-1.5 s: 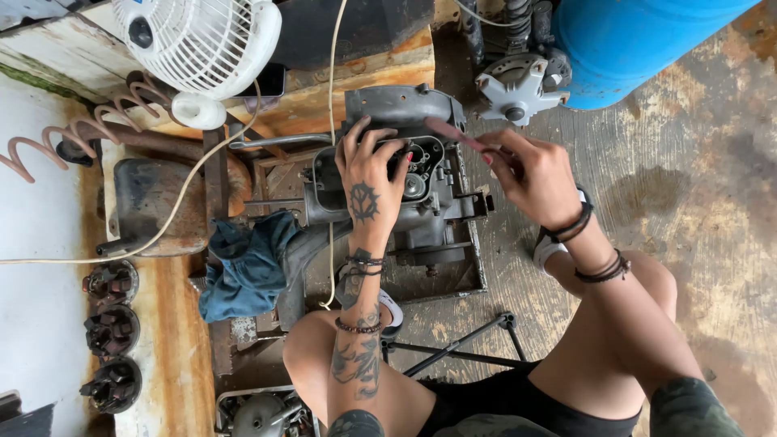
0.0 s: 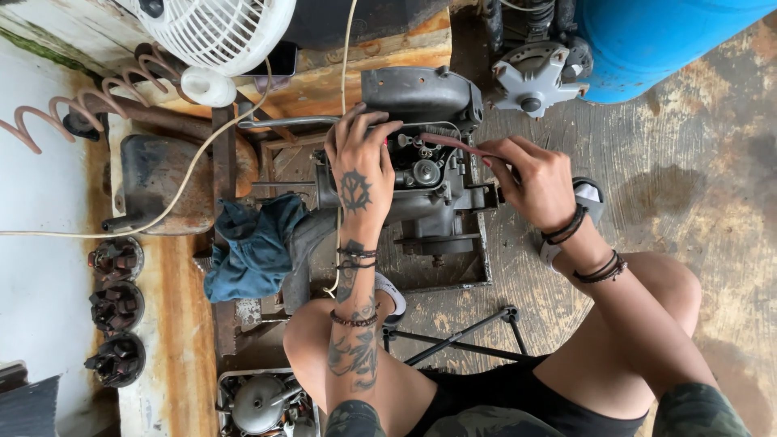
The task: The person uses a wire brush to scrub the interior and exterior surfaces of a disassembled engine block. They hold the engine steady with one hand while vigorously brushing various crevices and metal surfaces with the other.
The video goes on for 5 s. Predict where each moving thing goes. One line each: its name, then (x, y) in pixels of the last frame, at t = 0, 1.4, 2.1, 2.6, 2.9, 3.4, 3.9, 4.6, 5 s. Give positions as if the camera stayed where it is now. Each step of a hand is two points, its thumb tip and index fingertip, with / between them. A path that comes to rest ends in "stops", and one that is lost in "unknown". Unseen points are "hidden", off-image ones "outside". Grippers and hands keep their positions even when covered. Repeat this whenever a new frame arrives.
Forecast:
reddish toothbrush-style brush: (466, 148) (457, 138) (470, 131) (458, 185) (480, 172) (493, 144) (412, 158) (602, 39) outside
left hand: (381, 144)/(398, 126) (388, 140)/(399, 129) (387, 140)/(390, 108) (391, 149)/(401, 142) (408, 155)/(406, 142) (416, 174)/(396, 119) (275, 176)/(286, 78) (444, 181)/(397, 94) (442, 190)/(405, 112)
right hand: (484, 158)/(480, 155) (475, 137)/(471, 133) (483, 137)/(472, 138) (471, 190)/(469, 177) (496, 174)/(501, 159) (510, 155)/(518, 145) (438, 169)/(429, 157) (613, 57)/(593, 54) outside

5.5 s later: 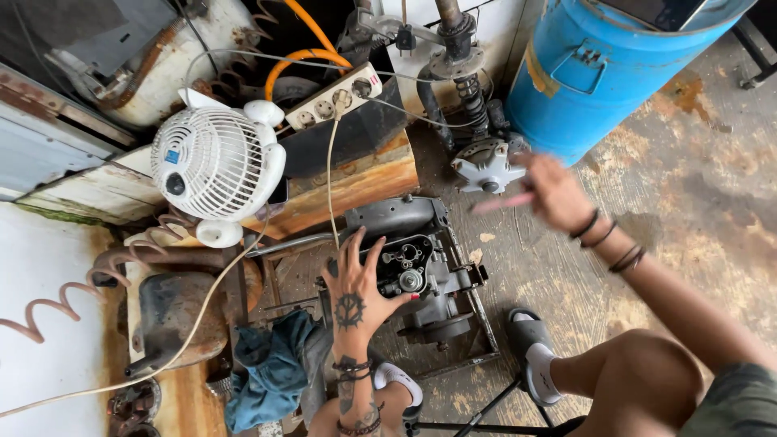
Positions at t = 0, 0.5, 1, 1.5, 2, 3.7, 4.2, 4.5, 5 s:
reddish toothbrush-style brush: (512, 202) (434, 285) (433, 285) (437, 275) (437, 279) (446, 281) (446, 288) (448, 290) (444, 273)
left hand: (410, 298)/(381, 243) (397, 295)/(404, 289) (392, 294)/(395, 282) (388, 294)/(379, 273) (386, 293)/(382, 275) unknown
right hand: (524, 182)/(515, 164) (457, 283)/(435, 263) (448, 290)/(440, 283) (452, 285)/(447, 279) (448, 287)/(446, 274) (451, 295)/(463, 290) (451, 300)/(464, 296) (455, 301)/(464, 296) (464, 292)/(451, 269)

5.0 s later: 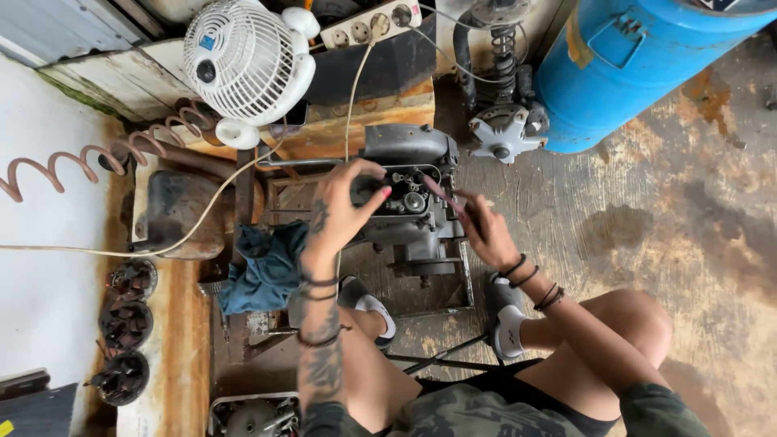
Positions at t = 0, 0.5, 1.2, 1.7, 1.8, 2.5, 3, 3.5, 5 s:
reddish toothbrush-style brush: (449, 200) (435, 210) (426, 200) (444, 192) (442, 192) (444, 192) (439, 201) (458, 137) (423, 159)
left hand: (390, 192)/(385, 173) (404, 213)/(397, 184) (401, 213)/(396, 186) (403, 212)/(397, 185) (403, 211)/(396, 185) (403, 208)/(396, 182) (405, 208)/(391, 166) (400, 175)/(401, 153) (405, 179)/(403, 156)
right hand: (464, 221)/(457, 196) (441, 231)/(434, 194) (431, 222)/(427, 193) (460, 204)/(443, 194) (454, 200)/(440, 193) (452, 197)/(444, 194) (448, 209)/(438, 200) (453, 155)/(451, 125) (425, 178)/(426, 145)

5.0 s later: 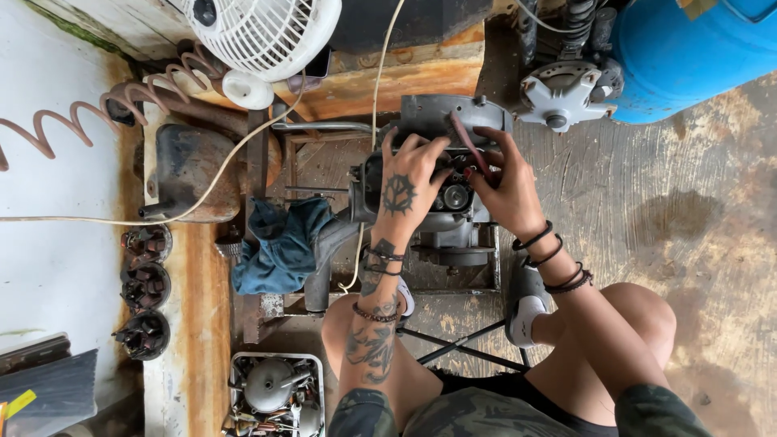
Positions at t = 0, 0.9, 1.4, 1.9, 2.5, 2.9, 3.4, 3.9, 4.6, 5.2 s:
reddish toothbrush-style brush: (474, 149) (496, 130) (483, 139) (484, 139) (500, 185) (493, 189) (482, 184) (496, 188) (504, 189) (500, 203)
left hand: (447, 171)/(448, 144) (458, 161)/(462, 149) (459, 165)/(460, 154) (457, 170)/(455, 149) (420, 179)/(395, 134) (420, 178)/(396, 132) (420, 178)/(396, 146) stops
right hand: (473, 174)/(478, 132) (464, 159)/(477, 136) (464, 162)/(470, 152) (469, 161)/(474, 153) (501, 186)/(509, 188) (498, 190)/(506, 191) (483, 180)/(495, 186) (500, 186)/(499, 187) (513, 186)/(507, 177) (508, 199)/(506, 200)

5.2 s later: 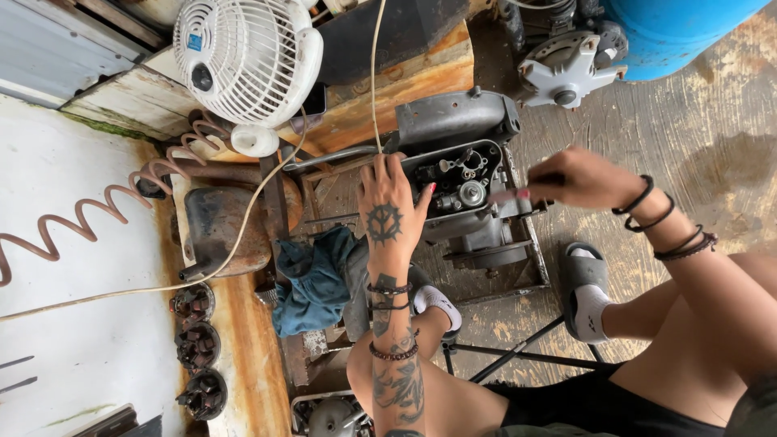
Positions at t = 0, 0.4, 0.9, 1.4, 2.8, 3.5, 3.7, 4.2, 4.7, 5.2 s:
reddish toothbrush-style brush: (522, 193) (513, 197) (515, 191) (505, 195) (528, 240) (534, 232) (530, 210) (540, 200) (515, 173) (470, 184)
left hand: (430, 183)/(399, 162) (429, 183)/(400, 164) (430, 184)/(399, 162) (430, 185)/(399, 162) (429, 184)/(400, 162) (431, 183)/(400, 162) (430, 182)/(401, 161) (419, 183)/(400, 162) (450, 197)/(444, 165) (429, 193)/(421, 188)
right hand: (529, 187)/(527, 189) (513, 202)/(516, 195) (515, 193)/(523, 186) (517, 196)/(507, 194) (516, 210)/(503, 205) (514, 205)/(509, 212) (520, 190)/(510, 187) (522, 191)/(519, 205) (528, 190)/(510, 183) (490, 192)/(467, 178)

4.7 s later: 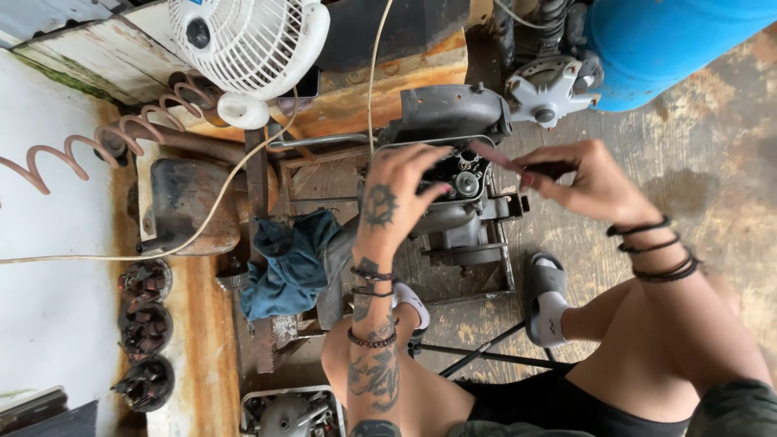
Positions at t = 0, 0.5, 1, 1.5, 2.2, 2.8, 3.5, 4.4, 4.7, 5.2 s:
reddish toothbrush-style brush: (515, 166) (476, 169) (501, 143) (491, 152) (491, 166) (480, 169) (462, 174) (440, 197) (443, 198) (454, 202)
left hand: (449, 186)/(448, 153) (428, 180)/(421, 173) (427, 162)/(425, 159) (419, 171)/(417, 161) (420, 184)/(423, 160) (421, 181)/(425, 165) (399, 167)/(382, 139) stops
right hand: (525, 183)/(509, 175) (494, 179)/(474, 162) (504, 141)/(505, 130) (500, 139)/(483, 148) (490, 156)/(482, 168) (476, 161)/(467, 170) (470, 162)/(463, 172) (439, 194)/(439, 199) (437, 196)/(438, 202) (448, 202)/(435, 204)

